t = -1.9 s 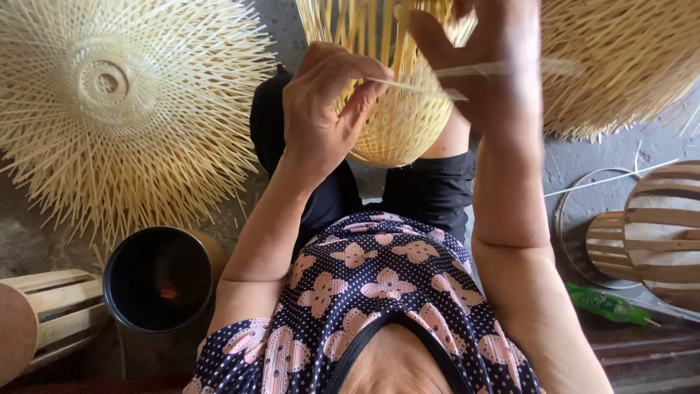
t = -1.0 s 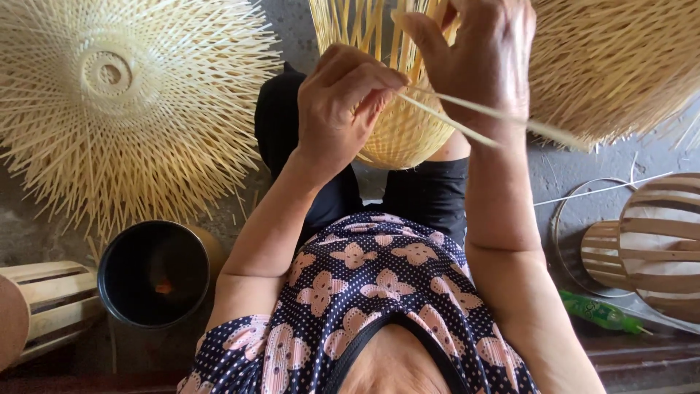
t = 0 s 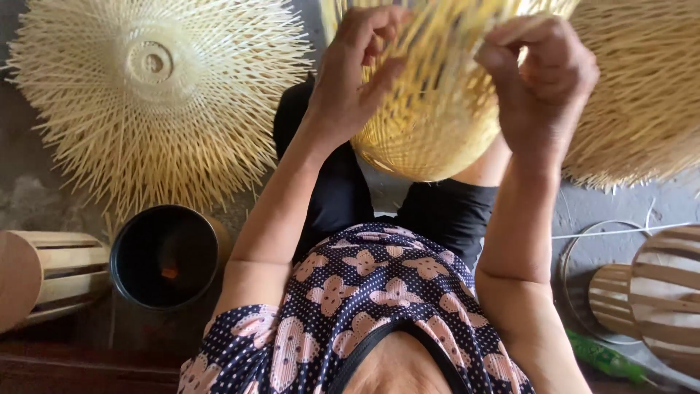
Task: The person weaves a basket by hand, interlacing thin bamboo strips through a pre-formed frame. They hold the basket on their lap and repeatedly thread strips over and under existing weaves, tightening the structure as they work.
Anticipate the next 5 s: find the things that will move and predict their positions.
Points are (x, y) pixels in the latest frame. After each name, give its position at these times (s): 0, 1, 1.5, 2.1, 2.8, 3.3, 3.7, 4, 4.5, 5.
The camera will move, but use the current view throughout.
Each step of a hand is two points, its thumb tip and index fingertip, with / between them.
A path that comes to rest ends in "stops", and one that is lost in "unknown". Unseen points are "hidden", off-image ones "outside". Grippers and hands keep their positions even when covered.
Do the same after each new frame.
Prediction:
partly woven bamboo basket: (429, 96) (436, 96) (433, 94) (432, 97) (444, 78) (438, 77) (429, 63) (436, 45) (468, 97) (441, 84)
left hand: (405, 50)/(400, 26) (423, 67)/outside (424, 66)/(411, 54) (427, 83)/(427, 79) (406, 68)/(392, 66) (402, 75)/(391, 74) (394, 70)/(388, 67) (389, 79)/(387, 68) (437, 63)/(431, 53) (416, 56)/(416, 43)
right hand: (494, 47)/(500, 49) (477, 0)/outside (478, 8)/(491, 25) (452, 34)/(485, 27) (451, 23)/outside outside outside outside (478, 50)/(499, 20) outside/(521, 13)

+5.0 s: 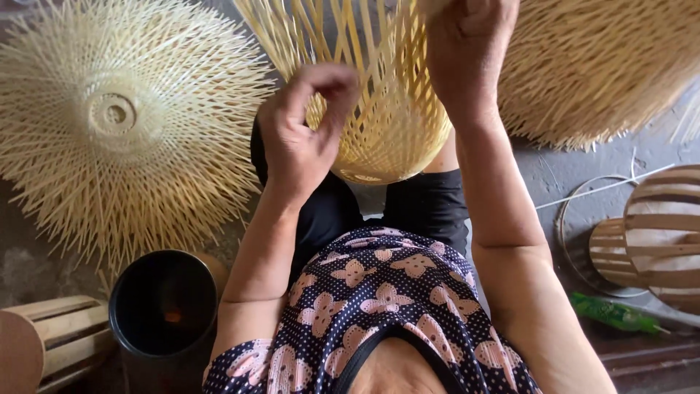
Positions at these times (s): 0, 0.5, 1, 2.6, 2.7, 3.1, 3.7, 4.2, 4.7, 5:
partly woven bamboo basket: (383, 101) (378, 89) (387, 92) (395, 97) (396, 99) (397, 99) (386, 112) (353, 62) (387, 86) (395, 83)
left hand: (349, 83)/(344, 73) (324, 61)/(310, 66) (360, 87)/(345, 60) (384, 99)/(389, 93) (385, 98)/(386, 94) (390, 96)/(378, 93) (362, 104)/(365, 105) (318, 136)/(302, 138) (314, 112)/(299, 115) (315, 116)/(301, 118)
right hand: outside/(439, 15) outside/(457, 1) outside unknown

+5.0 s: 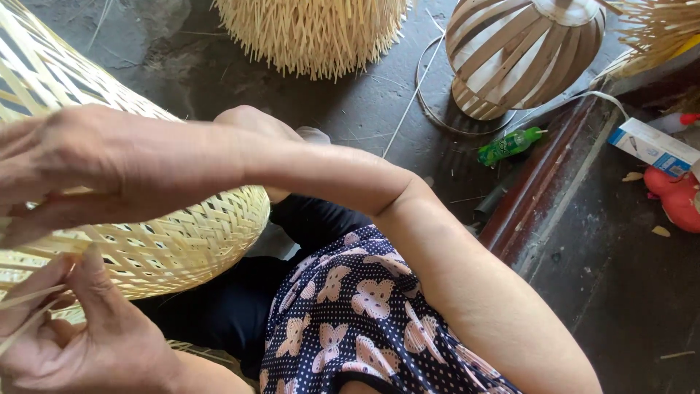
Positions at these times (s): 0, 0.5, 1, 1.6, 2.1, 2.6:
partly woven bamboo basket: (126, 186) (125, 179) (119, 181) (112, 173) (204, 173) (156, 186)
left hand: (86, 268)/(76, 279) (76, 267)/(66, 279) (67, 276)/(51, 289) (103, 270)/(98, 272) (168, 195)/(165, 199) (145, 182)/(126, 190)
right hand: (44, 241)/outside (43, 256)/(9, 236) (55, 253)/outside (2, 187)/outside (143, 149)/(116, 122) (149, 166)/(124, 140)

